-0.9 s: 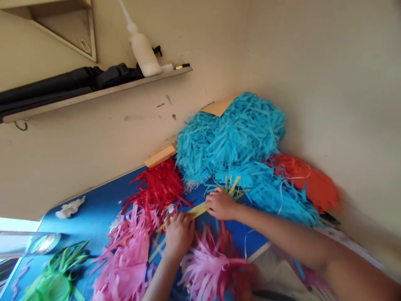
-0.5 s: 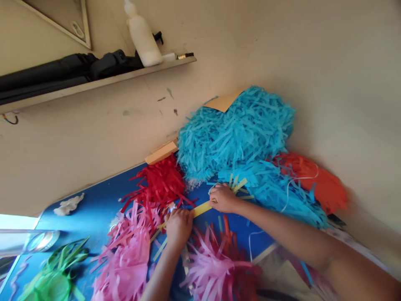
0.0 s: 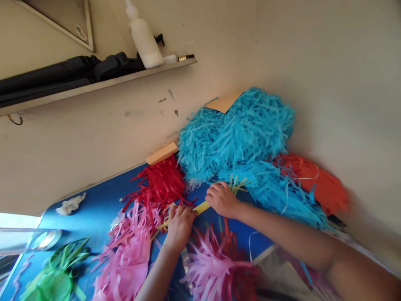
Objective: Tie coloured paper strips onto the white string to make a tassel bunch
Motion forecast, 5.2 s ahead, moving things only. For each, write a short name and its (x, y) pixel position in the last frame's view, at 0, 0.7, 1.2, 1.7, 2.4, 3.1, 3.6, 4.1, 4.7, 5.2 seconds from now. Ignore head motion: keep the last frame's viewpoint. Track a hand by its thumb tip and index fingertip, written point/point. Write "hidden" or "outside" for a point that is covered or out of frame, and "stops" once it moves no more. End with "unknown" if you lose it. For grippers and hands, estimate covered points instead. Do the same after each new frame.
yellow fringed paper tassel: (200, 208) (197, 208) (201, 209) (197, 208) (198, 209) (201, 214) (202, 212) (201, 212) (203, 241) (185, 266)
left hand: (191, 214)/(196, 212) (192, 215)/(195, 217) (191, 213)/(191, 218) (192, 216)/(199, 214) (188, 219)/(194, 218) (190, 222)/(194, 221) (192, 217)/(193, 218) (197, 218)/(201, 219) (177, 234)/(181, 230) (170, 246)/(173, 239)
right hand: (208, 203)/(209, 201) (203, 210)/(205, 208) (209, 200)/(212, 200) (205, 206)/(207, 207) (207, 201)/(209, 202) (208, 208)/(211, 208) (210, 204)/(212, 205) (203, 211)/(207, 213) (178, 232)/(187, 231) (164, 240)/(173, 236)

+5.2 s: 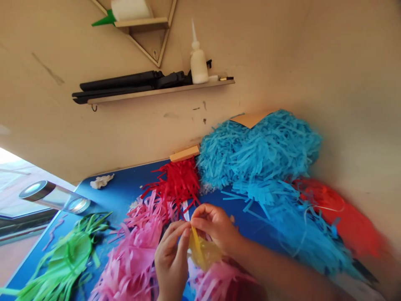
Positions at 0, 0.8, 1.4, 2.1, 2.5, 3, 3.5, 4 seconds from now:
yellow fringed paper tassel: (202, 251) (182, 260) (204, 235) (216, 244) (215, 241) (216, 242) (211, 247) (210, 248)
left hand: (189, 231)/(191, 227) (184, 237)/(181, 239) (202, 233)/(203, 233) (211, 240)/(215, 246) (212, 239)/(216, 243) (212, 238)/(215, 244) (215, 242)/(216, 240) (217, 243)/(218, 238)
right hand: (190, 221)/(193, 222) (211, 193)/(210, 195) (207, 231)/(207, 230) (216, 241)/(220, 233) (217, 240)/(221, 234) (218, 239)/(222, 234) (223, 237)/(222, 236) (222, 238)/(221, 242)

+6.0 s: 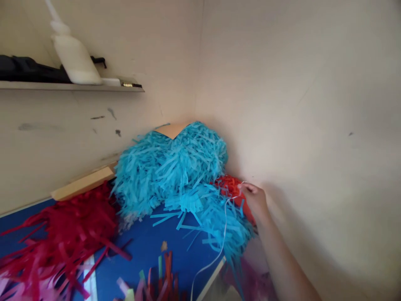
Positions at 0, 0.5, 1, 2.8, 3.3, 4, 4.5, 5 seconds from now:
white string: (224, 234) (124, 299) (161, 283) hidden hidden hidden hidden hidden
right hand: (238, 185)/(235, 188) (139, 243)/(142, 248) outside unknown

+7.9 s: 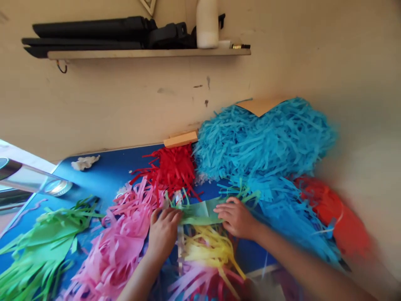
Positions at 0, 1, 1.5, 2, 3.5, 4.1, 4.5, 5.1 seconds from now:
left hand: (174, 220)/(184, 214) (195, 215)/(192, 224) (194, 214)/(190, 222) (200, 223)/(202, 222) (191, 211)/(193, 209) (197, 212)/(198, 212) (190, 213)/(192, 215) (191, 208)/(189, 212)
right hand: (221, 218)/(217, 219) (212, 204)/(216, 207) (211, 204)/(217, 205) (219, 215)/(210, 210) (212, 202)/(215, 199) (209, 206)/(211, 206) (212, 205)/(213, 206) (213, 202)/(217, 203)

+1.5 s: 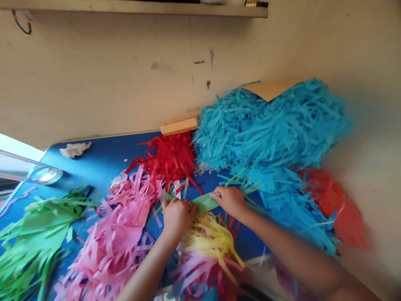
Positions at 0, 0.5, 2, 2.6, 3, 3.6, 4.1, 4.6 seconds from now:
green fringed paper tassel: (204, 203) (205, 203) (203, 199) (203, 198) stops
left hand: (193, 204)/(189, 212) (199, 213)/(201, 212) (190, 201)/(192, 199) (196, 202)/(197, 202) (188, 203)/(191, 205) (190, 198)/(188, 202) (198, 201)/(199, 201) (194, 201)/(200, 199)
right hand: (211, 194)/(216, 196) (219, 205)/(210, 201) (212, 193)/(215, 190) (209, 196)/(211, 196) (211, 195)/(213, 196) (213, 192)/(216, 193) (208, 193)/(210, 195) (206, 194)/(208, 197)

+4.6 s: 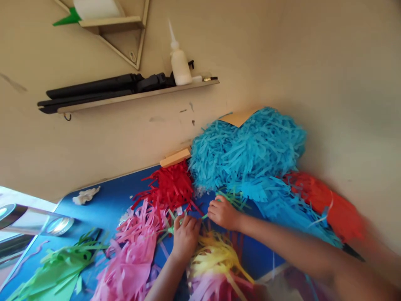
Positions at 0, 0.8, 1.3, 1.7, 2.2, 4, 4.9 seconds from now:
green fringed paper tassel: (204, 217) (208, 219) (209, 217) (205, 215) (219, 254) (166, 284) (203, 233)
left hand: (198, 224)/(204, 221) (196, 224)/(197, 226) (200, 225)/(208, 222) (203, 219)/(206, 222) (187, 237)/(194, 234) (163, 255)/(163, 258) (196, 238)/(201, 237)
right hand: (208, 214)/(211, 217) (219, 213)/(220, 213) (217, 211)/(215, 213) (208, 215)/(212, 218) (193, 232)/(197, 233) (208, 193)/(208, 192) (207, 229)/(207, 230)

